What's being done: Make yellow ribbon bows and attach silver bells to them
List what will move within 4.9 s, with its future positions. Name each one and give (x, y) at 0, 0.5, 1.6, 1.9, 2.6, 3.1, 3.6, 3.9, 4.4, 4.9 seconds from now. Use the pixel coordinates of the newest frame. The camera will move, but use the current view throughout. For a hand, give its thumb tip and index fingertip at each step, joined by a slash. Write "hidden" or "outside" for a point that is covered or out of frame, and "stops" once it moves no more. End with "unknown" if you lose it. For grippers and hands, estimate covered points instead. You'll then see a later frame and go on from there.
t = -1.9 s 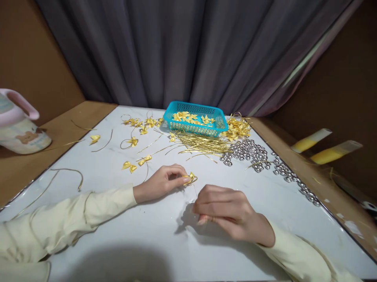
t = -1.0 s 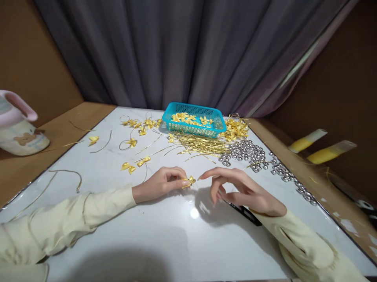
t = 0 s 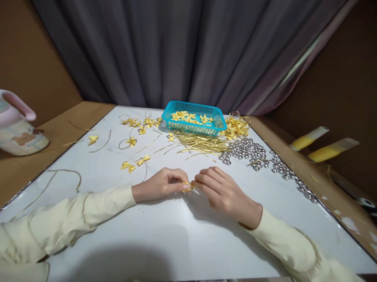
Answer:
yellow ribbon bow with silver bell: (189, 187) (189, 188) (191, 183) (191, 181) (186, 172) (186, 173) (186, 175) (188, 176) (203, 202) (205, 211)
needle with gold thread: hidden hidden hidden hidden (197, 201) (214, 221) (217, 230) (235, 264) (213, 231) (208, 224)
left hand: (191, 187)/(186, 194) (192, 187)/(187, 193) (191, 184)/(191, 192) (191, 186)/(191, 192) (187, 174)/(186, 180) (187, 174)/(186, 180) (187, 175)/(184, 182) (188, 176)/(186, 184) (197, 203)/(194, 213) (199, 210)/(196, 220)
right hand: (204, 186)/(192, 188) (201, 185)/(192, 186) (203, 198)/(197, 202) (205, 205)/(199, 209) (201, 209)/(202, 205) (224, 244)/(200, 241) (237, 258)/(213, 235) unknown

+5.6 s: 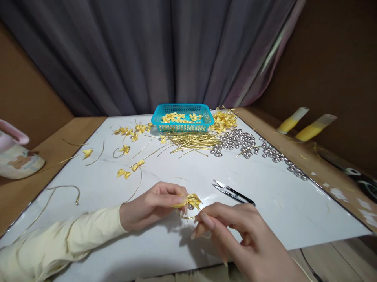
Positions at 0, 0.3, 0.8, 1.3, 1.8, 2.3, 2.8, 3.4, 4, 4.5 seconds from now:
yellow ribbon bow with silver bell: (191, 202) (191, 202) (189, 204) (189, 204) (189, 205) (190, 208) (188, 230) (186, 230) (184, 225) (183, 225)
needle with gold thread: (192, 218) (192, 218) (193, 217) (193, 222) (194, 221) (194, 222) (200, 230) (198, 229) hidden hidden
left hand: (186, 200)/(183, 210) (185, 200)/(184, 209) (184, 201)/(182, 209) (181, 201)/(180, 209) (182, 203)/(180, 210) (183, 206)/(182, 213) (180, 223)/(181, 231) (178, 222)/(177, 229) (175, 217)/(176, 224) (175, 216)/(175, 223)
right hand: (205, 219)/(197, 239) (202, 219)/(197, 244) (199, 214)/(195, 241) (200, 217)/(197, 249) (199, 217)/(198, 249) (199, 217)/(199, 251) (201, 235)/(209, 271) (202, 234)/(202, 261) (198, 231)/(195, 258) (197, 231)/(199, 266)

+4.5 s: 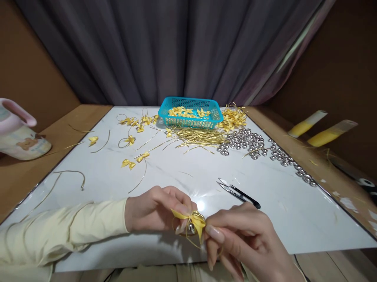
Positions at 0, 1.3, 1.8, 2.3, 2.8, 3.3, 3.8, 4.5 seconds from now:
yellow ribbon bow with silver bell: (193, 221) (196, 240) (196, 239) (194, 235) (194, 231) (193, 228) (193, 228) (195, 242)
needle with gold thread: hidden (209, 243) (209, 242) (207, 237) (206, 233) (205, 228) (206, 234) (208, 245)
left hand: (185, 211)/(184, 217) (186, 230)/(190, 237) (186, 228)/(190, 235) (186, 225)/(188, 232) (187, 223)/(187, 230) (185, 218)/(185, 225) (186, 219)/(184, 226) (186, 233)/(190, 240)
right hand: (208, 229)/(206, 263) (212, 251)/(230, 278) (214, 247)/(220, 275) (212, 236)/(213, 269) (211, 236)/(209, 263) (209, 231)/(207, 258) (209, 236)/(203, 264) (210, 248)/(228, 281)

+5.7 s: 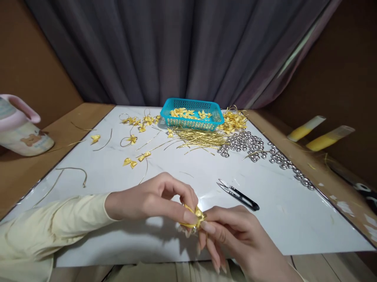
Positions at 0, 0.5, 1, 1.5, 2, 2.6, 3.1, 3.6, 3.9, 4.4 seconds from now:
yellow ribbon bow with silver bell: (196, 218) (198, 214) (199, 214) (198, 223) (199, 225) (198, 223) (194, 222) (191, 210) (194, 201) (202, 200)
needle with gold thread: hidden hidden hidden hidden hidden (199, 209) (213, 204) (244, 174) (244, 185) hidden
left hand: (196, 220)/(188, 228) (200, 215)/(192, 222) (201, 216)/(194, 223) (201, 217)/(196, 224) (199, 220)/(192, 225) (199, 220)/(191, 225) (198, 224)/(188, 226) (193, 211)/(185, 216) (197, 205)/(190, 211) (204, 205)/(196, 211)
right hand: (200, 225)/(198, 250) (224, 213)/(213, 200) (224, 212)/(211, 209) (199, 204)/(197, 213) (200, 213)/(201, 213) (200, 208)/(203, 215) (221, 186)/(224, 201) (257, 139)/(265, 159) (247, 172)/(248, 187) (209, 198)/(212, 213)

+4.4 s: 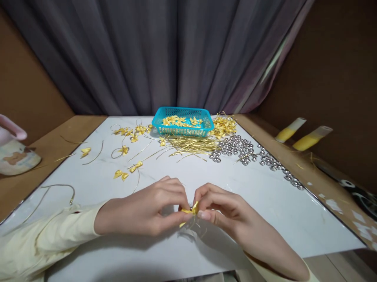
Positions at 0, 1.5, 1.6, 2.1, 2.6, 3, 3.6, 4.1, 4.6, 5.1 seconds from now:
yellow ribbon bow with silver bell: (190, 211) (192, 209) (192, 208) (195, 202) (194, 194) stops
needle with gold thread: hidden hidden hidden hidden (244, 204) (202, 203) (200, 198) stops
left hand: (192, 217)/(185, 223) (193, 207)/(192, 209) (193, 207)/(191, 211) (195, 203)/(192, 210) (195, 196)/(191, 204) stops
right hand: (196, 209)/(199, 224) (200, 199)/(199, 212) (201, 199)/(199, 211) (205, 192)/(203, 204) (249, 190)/(244, 196) (205, 200)/(201, 214) (205, 204)/(198, 218) (205, 207)/(200, 226) (205, 207)/(201, 227) (205, 209)/(206, 231)

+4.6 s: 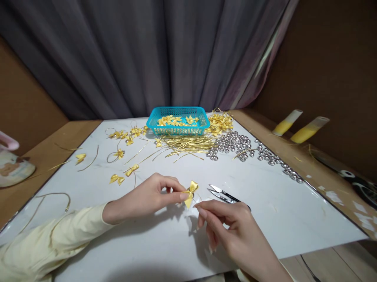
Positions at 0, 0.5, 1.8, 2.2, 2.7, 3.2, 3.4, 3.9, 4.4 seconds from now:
yellow ribbon bow with silver bell: (191, 193) (191, 194) (194, 196) (196, 202) (194, 198) (195, 198) (195, 198) (192, 194) (193, 194)
left hand: (190, 196)/(189, 205) (191, 196)/(189, 205) (192, 200)/(191, 209) (192, 211)/(193, 214) (192, 203)/(193, 213) (193, 203)/(193, 215) (192, 204)/(192, 216) (189, 198)/(188, 209) (190, 199)/(188, 208)
right hand: (200, 209)/(197, 229) (200, 210)/(202, 233) (215, 212)/(199, 213) (215, 215)/(200, 221) (204, 205)/(194, 212) (207, 207)/(197, 220) (206, 208)/(195, 216) (205, 209)/(196, 214) (205, 207)/(196, 213)

